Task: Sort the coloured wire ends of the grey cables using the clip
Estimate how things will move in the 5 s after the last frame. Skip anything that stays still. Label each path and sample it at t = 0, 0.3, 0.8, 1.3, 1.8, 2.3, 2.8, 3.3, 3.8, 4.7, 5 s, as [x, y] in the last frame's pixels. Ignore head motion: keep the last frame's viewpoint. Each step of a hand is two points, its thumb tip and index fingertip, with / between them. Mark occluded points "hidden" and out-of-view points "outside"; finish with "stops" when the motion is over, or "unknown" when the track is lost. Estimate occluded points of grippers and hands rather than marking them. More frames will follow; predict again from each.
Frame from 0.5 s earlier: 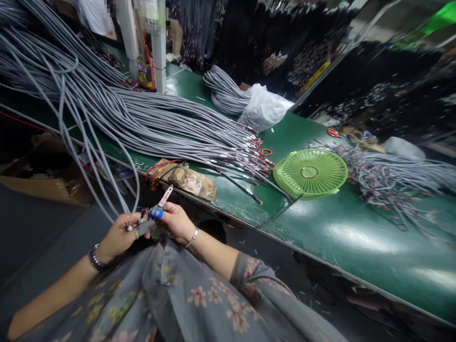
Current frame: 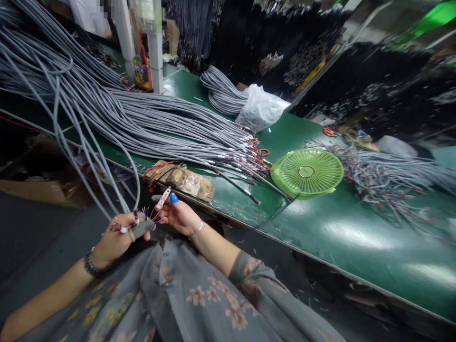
left hand: [154, 222]/[147, 239] [157, 220]/[154, 233] [157, 219]/[153, 234] [152, 220]/[150, 232] [155, 215]/[151, 229] [148, 223]/[146, 237] [156, 215]/[151, 230] [153, 217]/[151, 230] [148, 226]/[148, 236] stops
right hand: [165, 192]/[157, 205] [169, 188]/[162, 203] [170, 181]/[158, 196] [166, 189]/[158, 200] [165, 184]/[158, 196] [170, 183]/[158, 197] [169, 191]/[162, 200] [167, 185]/[159, 195] [153, 220]/[154, 218] [152, 216]/[157, 216] [150, 216]/[156, 216]

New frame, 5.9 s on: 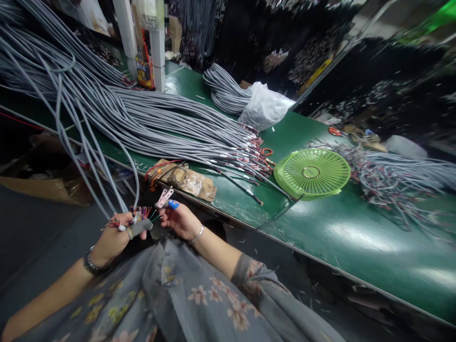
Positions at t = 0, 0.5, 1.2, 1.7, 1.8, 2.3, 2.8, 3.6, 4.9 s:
left hand: [149, 221]/[143, 238] [155, 217]/[153, 231] [152, 220]/[150, 234] [157, 217]/[154, 230] [158, 217]/[154, 230] [151, 221]/[149, 233] [159, 214]/[152, 229] [154, 214]/[151, 227] [150, 216]/[151, 224]
right hand: [165, 197]/[161, 207] [166, 184]/[157, 194] [173, 181]/[157, 195] [167, 183]/[158, 192] [167, 183]/[158, 192] [167, 186]/[157, 197] [166, 183]/[160, 193] [169, 183]/[156, 196] [169, 187]/[166, 200]

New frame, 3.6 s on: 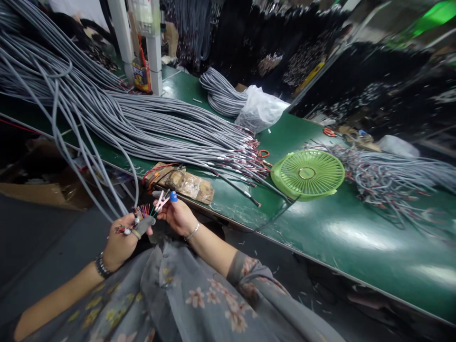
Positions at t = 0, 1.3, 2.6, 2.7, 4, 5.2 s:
bunch of grey cables with coloured wire ends: [134, 223] [134, 225] [136, 227] [137, 226] [105, 232] [133, 229]
left hand: [152, 218]/[149, 232] [148, 220]/[149, 229] [155, 226]/[154, 227] [155, 225]/[155, 225] [133, 226]/[131, 229] [148, 226]/[148, 239]
right hand: [167, 187]/[154, 200] [167, 191]/[164, 203] [172, 193]/[163, 207] [170, 198]/[164, 209] [163, 249]/[158, 249] [153, 223]/[161, 224]

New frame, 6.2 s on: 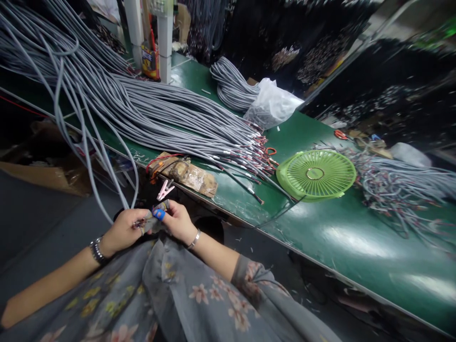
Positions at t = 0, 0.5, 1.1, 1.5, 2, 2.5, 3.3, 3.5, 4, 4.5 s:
bunch of grey cables with coloured wire ends: [137, 220] [134, 217] [137, 217] [134, 217] [134, 216] [127, 215] [137, 207] [138, 208] [132, 214] [135, 211]
left hand: [152, 223]/[149, 232] [149, 217]/[147, 227] [153, 218]/[151, 225] [148, 216]/[147, 226] [151, 216]/[147, 227] [148, 214]/[142, 229] [158, 210]/[151, 223] [159, 211]/[150, 225] [152, 214]/[146, 230] [154, 210]/[148, 227]
right hand: [150, 213]/[158, 214] [153, 210]/[161, 211] [151, 208]/[158, 211] [153, 205]/[161, 203] [153, 207]/[157, 208] [168, 194]/[165, 204] [169, 176]/[159, 187] [170, 176]/[158, 185] [168, 182]/[160, 190] [167, 183]/[158, 191]

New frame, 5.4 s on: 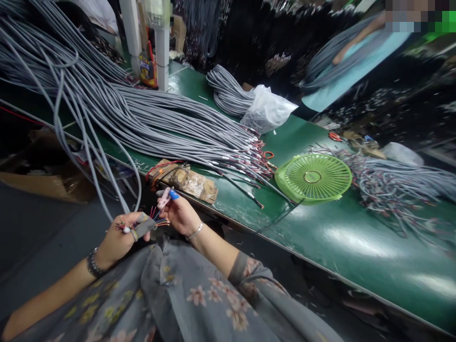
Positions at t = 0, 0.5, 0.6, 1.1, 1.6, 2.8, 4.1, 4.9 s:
right hand: [168, 185]/[161, 196] [170, 190]/[168, 202] [171, 187]/[162, 199] [173, 183]/[160, 196] [168, 188]/[160, 196] [167, 197]/[157, 210] [150, 218]/[160, 220] [172, 187]/[160, 202]

